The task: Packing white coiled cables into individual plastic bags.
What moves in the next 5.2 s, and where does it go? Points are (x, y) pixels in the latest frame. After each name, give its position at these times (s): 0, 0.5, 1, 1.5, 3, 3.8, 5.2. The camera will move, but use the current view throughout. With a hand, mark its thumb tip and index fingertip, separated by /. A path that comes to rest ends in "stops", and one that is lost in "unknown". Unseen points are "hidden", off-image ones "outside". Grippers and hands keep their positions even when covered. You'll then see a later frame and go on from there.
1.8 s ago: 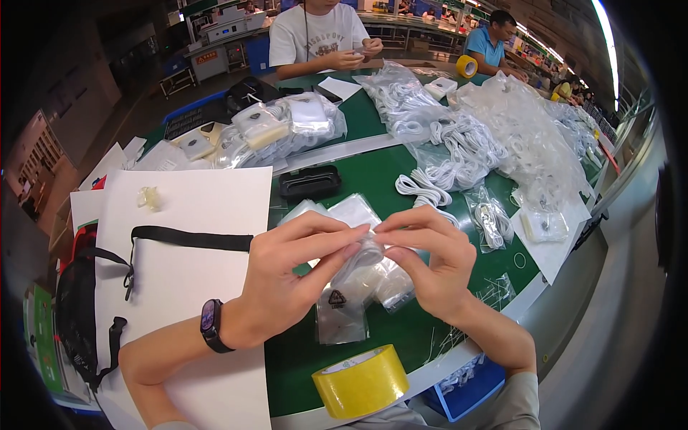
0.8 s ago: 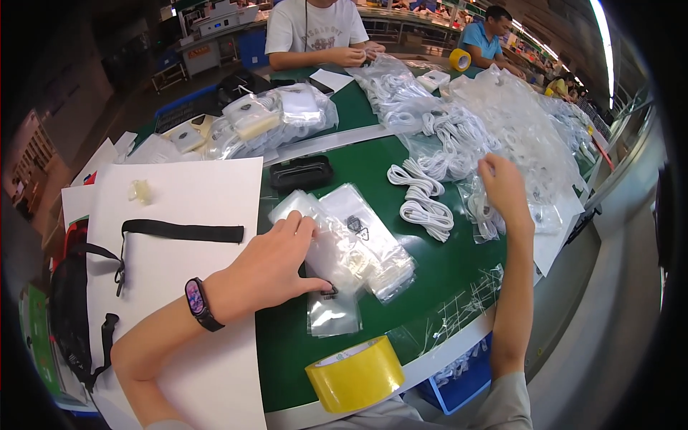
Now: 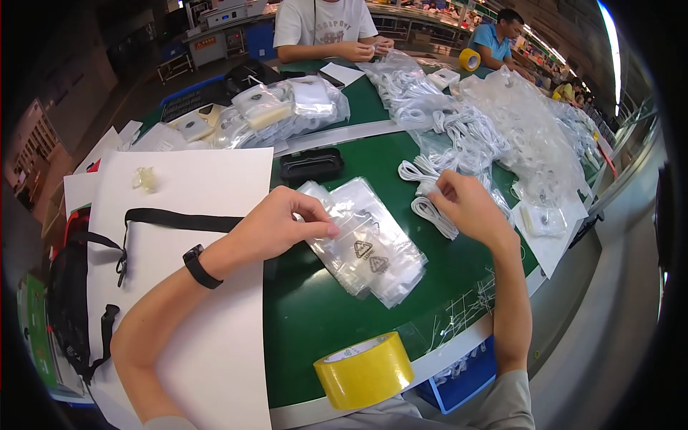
white coiled cable: (434, 215) (398, 213) (418, 208) (409, 215) (424, 214) (426, 203) (357, 250)
clear plastic bag: (355, 239) (359, 264) (369, 243) (341, 254) (340, 249) (343, 275) (350, 270)
left hand: (334, 230)/(329, 233) (349, 231)/(347, 231) (348, 216)/(344, 181) (352, 232)/(360, 223) (349, 211)/(370, 218) (355, 253)/(352, 260) (364, 246)/(372, 243)
right hand: (431, 199)/(444, 196) (372, 231)/(378, 208) (375, 219)/(378, 222) (372, 223)/(368, 230) (384, 217)/(382, 229) (423, 182)/(423, 204) (374, 235)/(367, 214)

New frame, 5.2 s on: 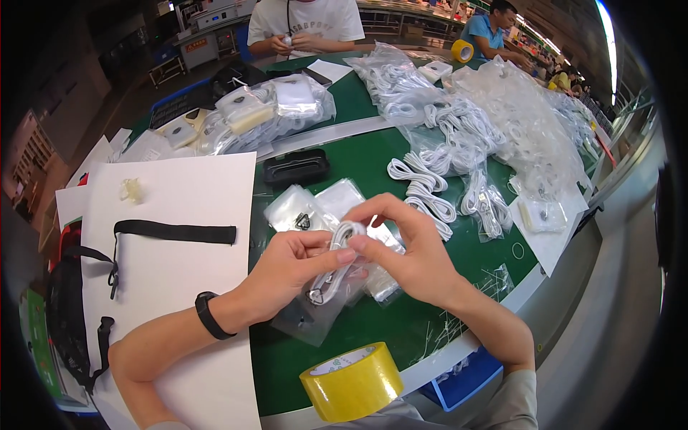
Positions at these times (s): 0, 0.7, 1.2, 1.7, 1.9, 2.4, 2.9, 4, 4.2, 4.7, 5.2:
white coiled cable: (337, 261) (341, 273) (433, 201) hidden hidden hidden hidden hidden hidden hidden hidden
clear plastic bag: (320, 290) (337, 282) (431, 205) hidden hidden hidden hidden hidden hidden hidden hidden
white coiled cable: (430, 216) (430, 216) (430, 216) (430, 216) (419, 217) (391, 217) (371, 237) (462, 220) (447, 243) (422, 242) (409, 239)
clear plastic bag: hidden hidden (326, 287) (326, 278) (342, 248) (322, 228) (320, 198) (324, 272) (324, 283) (322, 295) (349, 299)
left hand: (348, 253)/(359, 249) (344, 253)/(362, 237) (337, 246)/(343, 211) (334, 262)/(314, 242) (325, 240)/(319, 244) (305, 214)/(317, 198) (291, 226)/(304, 147) (335, 236)/(341, 248) (344, 251)/(349, 260) (354, 275)/(361, 271) (343, 247)/(362, 233)
right hand: (358, 242)/(350, 220) (351, 298)/(334, 225) (451, 165)/(439, 173) (457, 178)/(465, 175) (427, 220)/(437, 209) (373, 234)/(373, 210) (346, 243)/(352, 216) (456, 165)/(420, 189) (427, 196)/(413, 202) (379, 245)/(390, 233) (364, 244)/(382, 233)

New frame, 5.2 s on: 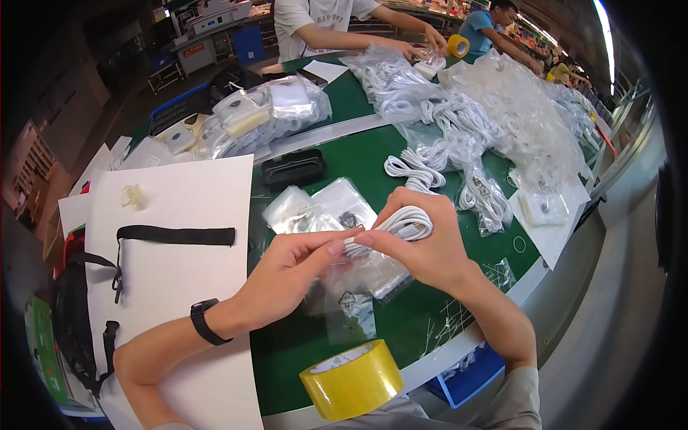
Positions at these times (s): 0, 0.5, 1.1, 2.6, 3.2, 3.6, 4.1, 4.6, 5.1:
white coiled cable: (389, 232) (378, 253) (329, 264) hidden hidden hidden hidden hidden hidden
clear plastic bag: (346, 296) (337, 284) (331, 270) hidden hidden hidden hidden hidden hidden
white coiled cable: (429, 198) (429, 198) (429, 198) (429, 186) (389, 212) (461, 169) (472, 167) (494, 178) (471, 190)
clear plastic bag: hidden hidden hidden (320, 246) (330, 231) (394, 194) (426, 188) (481, 162) (402, 218)
left hand: (340, 245)/(358, 230) (338, 242)/(360, 238) (321, 221)/(356, 216) (314, 236)/(310, 226) (332, 234)/(333, 216) (319, 227)/(318, 225) (320, 228)/(319, 224) (320, 231)/(318, 225) (329, 226)/(375, 238)
right hand: (360, 241)/(378, 230) (347, 268)/(364, 242) (356, 286)/(375, 215) (434, 198)/(440, 184) (348, 233)/(351, 224) (418, 170)/(422, 183) (446, 150)/(455, 176) (495, 135)/(499, 158) (422, 193)/(395, 188)

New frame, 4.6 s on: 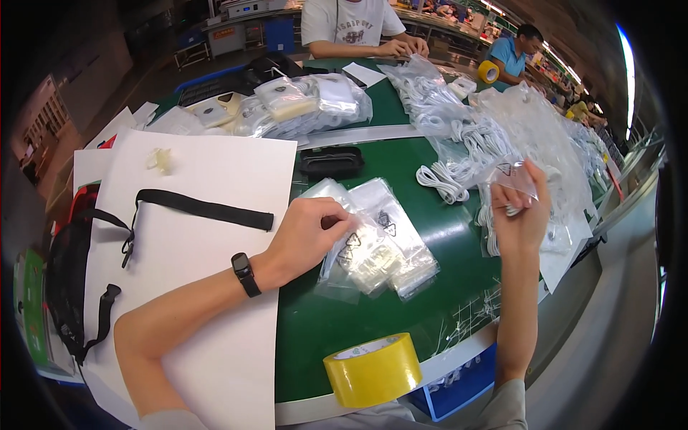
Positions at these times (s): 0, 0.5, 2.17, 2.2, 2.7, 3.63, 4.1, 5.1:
white coiled cable: (516, 199) (499, 205) (450, 215) (449, 215) (403, 223) (388, 248) (386, 249) (389, 227)
clear plastic bag: (509, 183) (438, 220) (359, 246) (359, 245) (360, 269) (366, 270) (370, 262) (379, 239)
left hand: (353, 224)/(350, 219) (383, 216)/(413, 235) (374, 226)/(382, 223) (373, 225)/(381, 222) (389, 233)/(392, 224) (387, 236)/(396, 241) (384, 227)/(396, 237) (380, 213)/(397, 204)
right hand: (523, 161)/(524, 182) (461, 200)/(434, 193) (437, 220)/(459, 202) (435, 221)/(456, 203) (408, 218)/(416, 204) (406, 224)/(401, 203) (393, 247)/(408, 209) (394, 251)/(410, 200)

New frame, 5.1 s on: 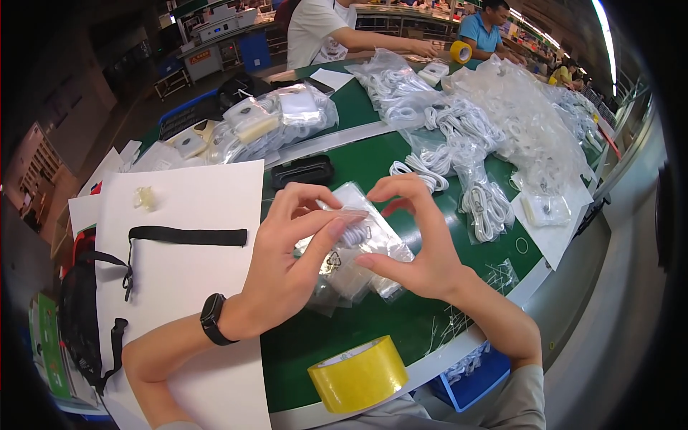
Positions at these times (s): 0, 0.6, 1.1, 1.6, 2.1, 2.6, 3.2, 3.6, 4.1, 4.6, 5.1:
white coiled cable: (353, 234) (360, 260) (360, 273) (399, 254) (469, 231) hidden hidden hidden hidden hidden hidden
clear plastic bag: (346, 247) (358, 263) (360, 270) (399, 251) (467, 231) hidden hidden hidden hidden hidden hidden
white coiled cable: (411, 173) (411, 173) (411, 173) (411, 173) (411, 173) (412, 171) (418, 185) (412, 183) (381, 193) (380, 189) (379, 228)
clear plastic bag: hidden hidden hidden hidden (336, 259) (333, 210) (325, 192) (304, 218) (319, 271) (312, 277) (323, 269)
white coiled cable: (428, 172) (428, 172) (428, 172) (428, 172) (428, 172) (430, 186) (432, 200) (444, 208) stops
left hand: (337, 223)/(356, 210) (343, 252)/(351, 234) (379, 293)/(374, 259) (344, 239)/(353, 225) (330, 270)/(315, 235) (322, 229)/(316, 232) (318, 216)/(333, 206) (310, 200)/(322, 217) (328, 237)/(348, 230) (341, 238)/(346, 242) (338, 236)/(342, 240)
right hand: (360, 258)/(369, 204) (369, 261)/(356, 234) (402, 248)/(364, 249) (405, 210)/(395, 211) (437, 178)/(443, 164) (419, 178)/(426, 161) (425, 174)/(430, 172) (423, 162)/(419, 186) (401, 177)/(383, 182) (404, 199)/(394, 181) (389, 233)/(388, 219)

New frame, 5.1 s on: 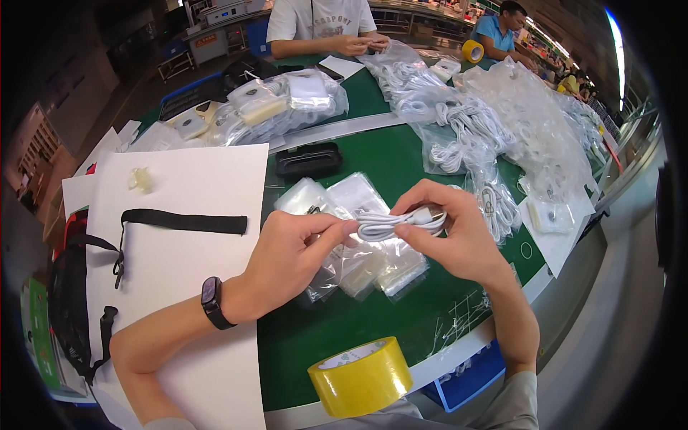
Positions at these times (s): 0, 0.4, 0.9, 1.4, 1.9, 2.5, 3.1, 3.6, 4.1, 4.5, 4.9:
white coiled cable: (400, 224) (384, 245) (377, 224) (370, 236) (369, 235) (376, 228) (365, 251) (389, 252) (368, 252) (381, 278) (424, 241)
clear plastic bag: (328, 263) (328, 271) (331, 270) (332, 281) (333, 275) (338, 263) (345, 263) (376, 254) (360, 244) (371, 277) (405, 241)
left hand: (346, 228)/(349, 233) (353, 238)/(361, 234) (366, 234)/(371, 238) (371, 241)/(381, 244) (366, 248)/(375, 243) (370, 239)/(372, 240) (354, 221)/(371, 234) (359, 239)/(382, 232) (350, 211)/(361, 200) (350, 260)/(370, 244) (339, 235)/(354, 203)
right hand: (401, 229)/(400, 213) (384, 245)/(384, 234) (392, 225)/(383, 198) (388, 232)/(378, 198) (392, 228)/(381, 201) (389, 227)/(380, 206) (372, 248)/(378, 225) (368, 278)/(365, 197) (356, 281)/(356, 253) (349, 316)/(333, 238) (399, 235)/(381, 222)

